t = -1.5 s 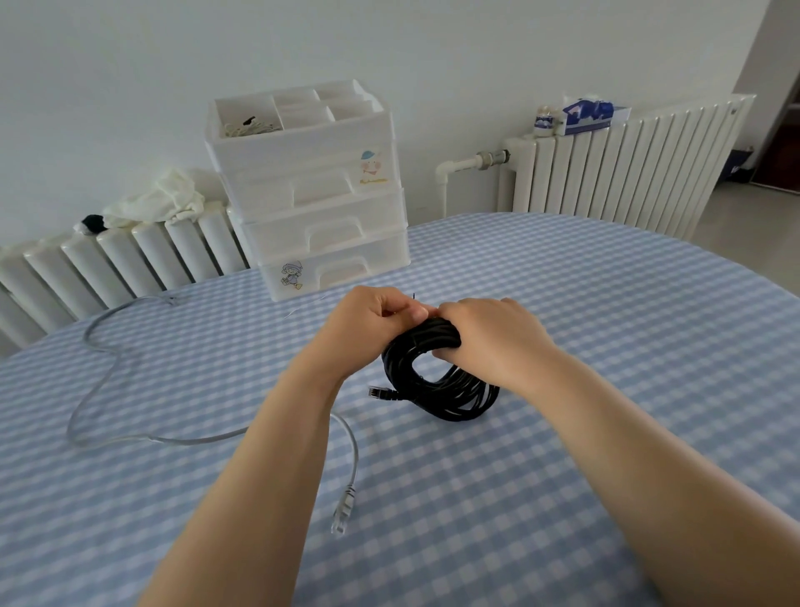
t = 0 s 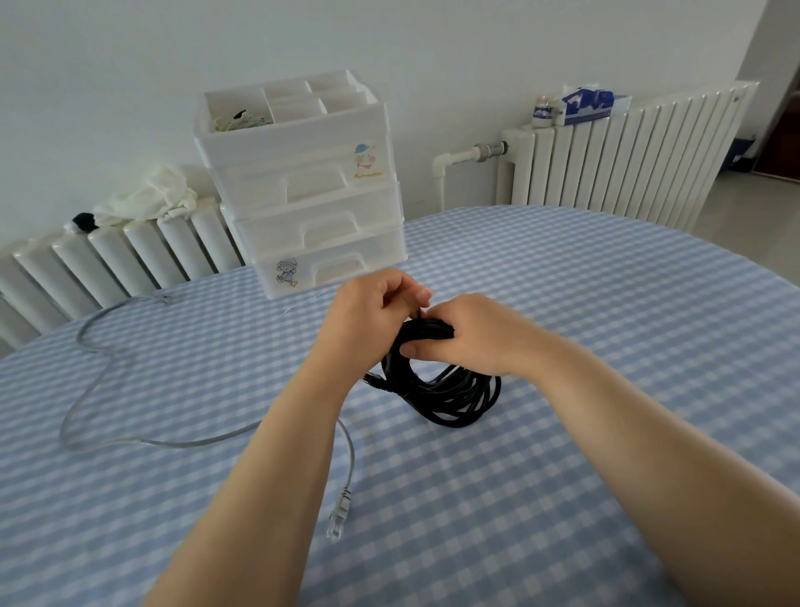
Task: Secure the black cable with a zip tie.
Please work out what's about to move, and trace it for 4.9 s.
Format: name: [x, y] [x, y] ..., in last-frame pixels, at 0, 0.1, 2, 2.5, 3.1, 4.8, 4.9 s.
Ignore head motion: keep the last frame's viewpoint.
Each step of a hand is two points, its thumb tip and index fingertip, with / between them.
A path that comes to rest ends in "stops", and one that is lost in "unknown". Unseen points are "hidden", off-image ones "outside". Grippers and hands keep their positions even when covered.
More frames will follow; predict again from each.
coiled black cable: [439, 375] [438, 375] [420, 349] [451, 340] [447, 293] hidden [419, 369]
thin black cable tie: [419, 313] [415, 294] [395, 265] [403, 269] hidden hidden [426, 288]
left hand: [426, 290]/[430, 301] [431, 301]/[427, 282] [413, 289]/[417, 286] [411, 279]/[415, 285] [401, 270]/[408, 276] unknown
right hand: [397, 346]/[421, 351] [397, 345]/[424, 353] [431, 284]/[431, 270] [411, 287]/[412, 295] [432, 302]/[427, 325] unknown

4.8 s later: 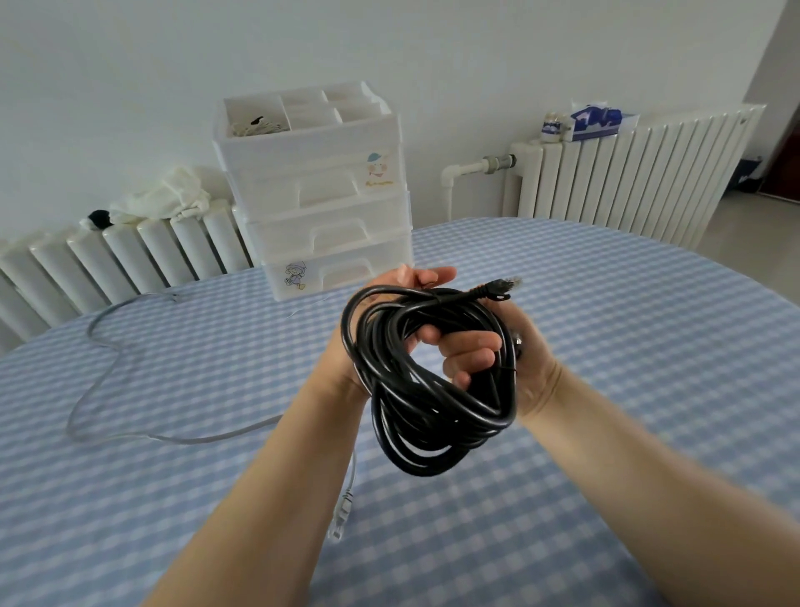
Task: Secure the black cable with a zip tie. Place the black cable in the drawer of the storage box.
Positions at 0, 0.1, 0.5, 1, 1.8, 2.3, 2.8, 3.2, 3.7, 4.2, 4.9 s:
coiled black cable: hidden [425, 374] [408, 323] [419, 164] [383, 139] [311, 183] [305, 220] [321, 220] [342, 216] [346, 213] [339, 211]
plain translucent plastic drawer: [334, 230] [334, 230] [334, 230] [334, 230] [333, 247] [342, 258] [346, 256] [346, 256] [346, 256] [351, 255] [341, 241]

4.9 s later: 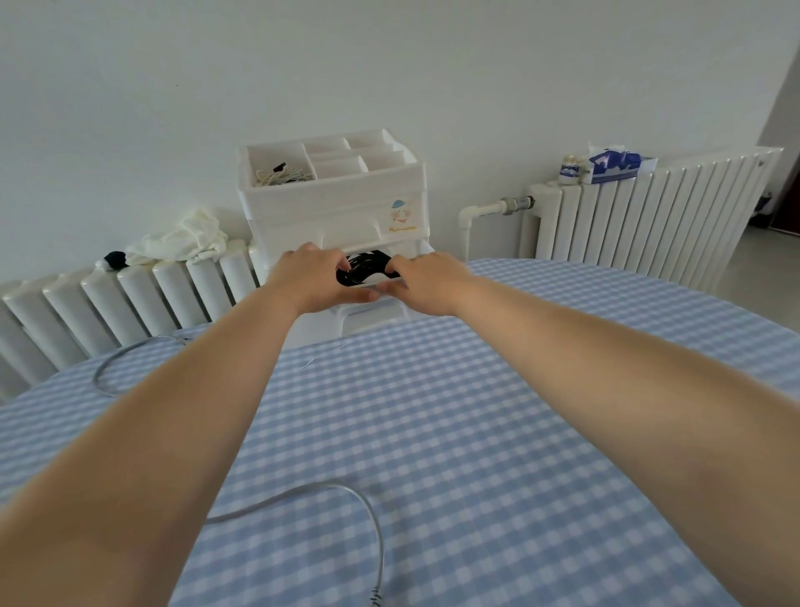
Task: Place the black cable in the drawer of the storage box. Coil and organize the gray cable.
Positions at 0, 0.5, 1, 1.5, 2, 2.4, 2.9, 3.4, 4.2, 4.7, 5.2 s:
plain translucent plastic drawer: [365, 294] [365, 283] [363, 271] [361, 270] [355, 279] stops
gray network cable: [231, 514] [231, 514] [231, 514] [231, 514] [231, 514] [202, 508] [303, 434] [286, 455] outside [510, 593] [507, 503]
left hand: [382, 296]/[345, 271] [371, 274]/[341, 230] [365, 265]/[327, 188] [353, 254]/[333, 193] [367, 327]/[349, 335] [416, 362]/[398, 375] [493, 412]/[471, 419] [468, 334]/[484, 373] [433, 333]/[441, 345] [441, 318]/[436, 365] [420, 302]/[458, 340]
right hand: [378, 281]/[392, 269] [408, 277]/[406, 251] [412, 291]/[412, 260] [423, 275]/[415, 242] [370, 380]/[397, 387] [413, 457]/[419, 444] [489, 359]/[458, 353] [447, 359]/[443, 365] [435, 409]/[411, 393] [471, 363]/[459, 351] [488, 333]/[466, 349]

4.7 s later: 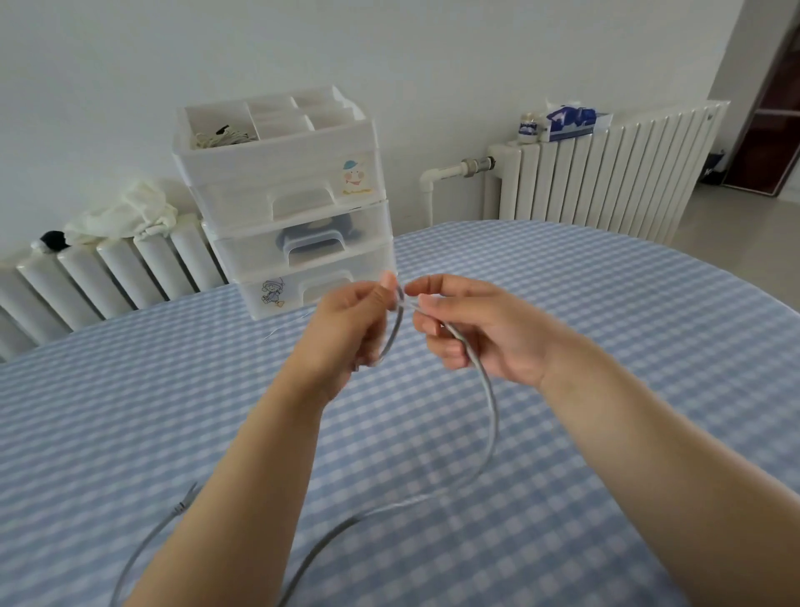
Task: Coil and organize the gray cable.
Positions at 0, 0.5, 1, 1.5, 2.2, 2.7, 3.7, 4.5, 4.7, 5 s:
gray network cable: [431, 494] [437, 424] [389, 342] [376, 342] [426, 335] [398, 299] [410, 331] [404, 377] [402, 370] [404, 355]
left hand: [385, 267]/[382, 313] [363, 253]/[402, 286] [340, 247]/[356, 275] [355, 253]/[386, 250] [406, 276]/[441, 330] [361, 254]/[405, 261] [406, 283]/[431, 316] [406, 293]/[419, 345] [404, 305]/[423, 333] [395, 311]/[422, 335]
right hand: [415, 307]/[405, 298] [437, 282]/[417, 300] [350, 396]/[357, 343] [391, 351]/[399, 372] [444, 280]/[457, 314] [428, 288]/[415, 314] [408, 342]/[425, 368] [410, 305]/[413, 344] [412, 298]/[411, 343] [419, 291]/[408, 335]

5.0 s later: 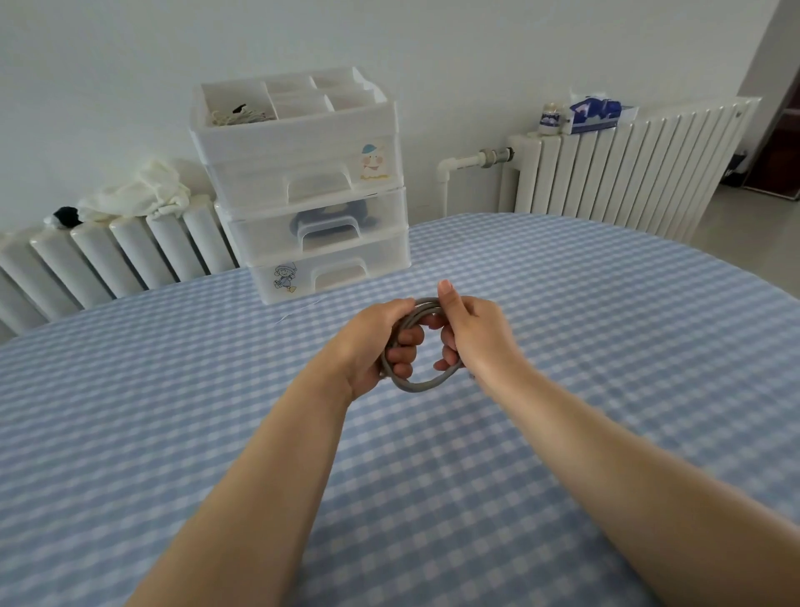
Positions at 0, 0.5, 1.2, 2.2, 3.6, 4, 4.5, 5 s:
gray network cable: [421, 347] [396, 353] [279, 319] [373, 343] [390, 334] [385, 319] [402, 316] [406, 314]
thin white cable tie: hidden hidden hidden [347, 286] [385, 278] [359, 265] [371, 289] [369, 280]
left hand: [413, 301]/[440, 327] [391, 296]/[403, 333] [236, 288]/[261, 310] [356, 281]/[372, 312] [389, 277]/[403, 284] [376, 274]/[393, 269] [379, 289]/[395, 276] [376, 284]/[376, 274]
right hand: [439, 281]/[424, 326] [416, 299]/[402, 317] [333, 314]/[319, 312] [366, 292]/[369, 307] [390, 276]/[375, 245] [382, 274]/[395, 280] [391, 287]/[390, 279] [386, 272]/[390, 276]

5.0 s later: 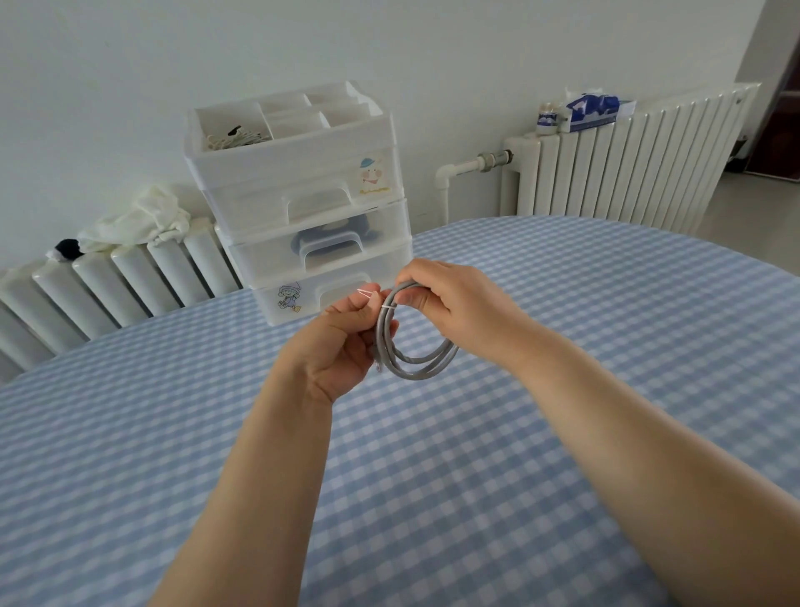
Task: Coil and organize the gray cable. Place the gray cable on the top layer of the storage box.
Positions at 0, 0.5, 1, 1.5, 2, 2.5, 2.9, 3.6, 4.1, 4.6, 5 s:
gray network cable: [416, 333] [421, 335] [419, 273] [376, 261] [417, 288] [428, 351] [405, 346] [393, 357] [368, 314] [298, 293] [283, 296]
thin white cable tie: [376, 299] [380, 296] [363, 272] [374, 274] [384, 277] [419, 298] [398, 297] hidden hidden [312, 267] [304, 269]
left hand: [384, 303]/[383, 294] [384, 302]/[389, 293] [362, 269]/[334, 262] [352, 299]/[347, 282] [387, 282]/[362, 273] [405, 292]/[421, 283] [395, 271]/[393, 257] [389, 285]/[392, 302] [344, 294]/[345, 289] [280, 307]/[297, 315] [262, 309]/[276, 311]

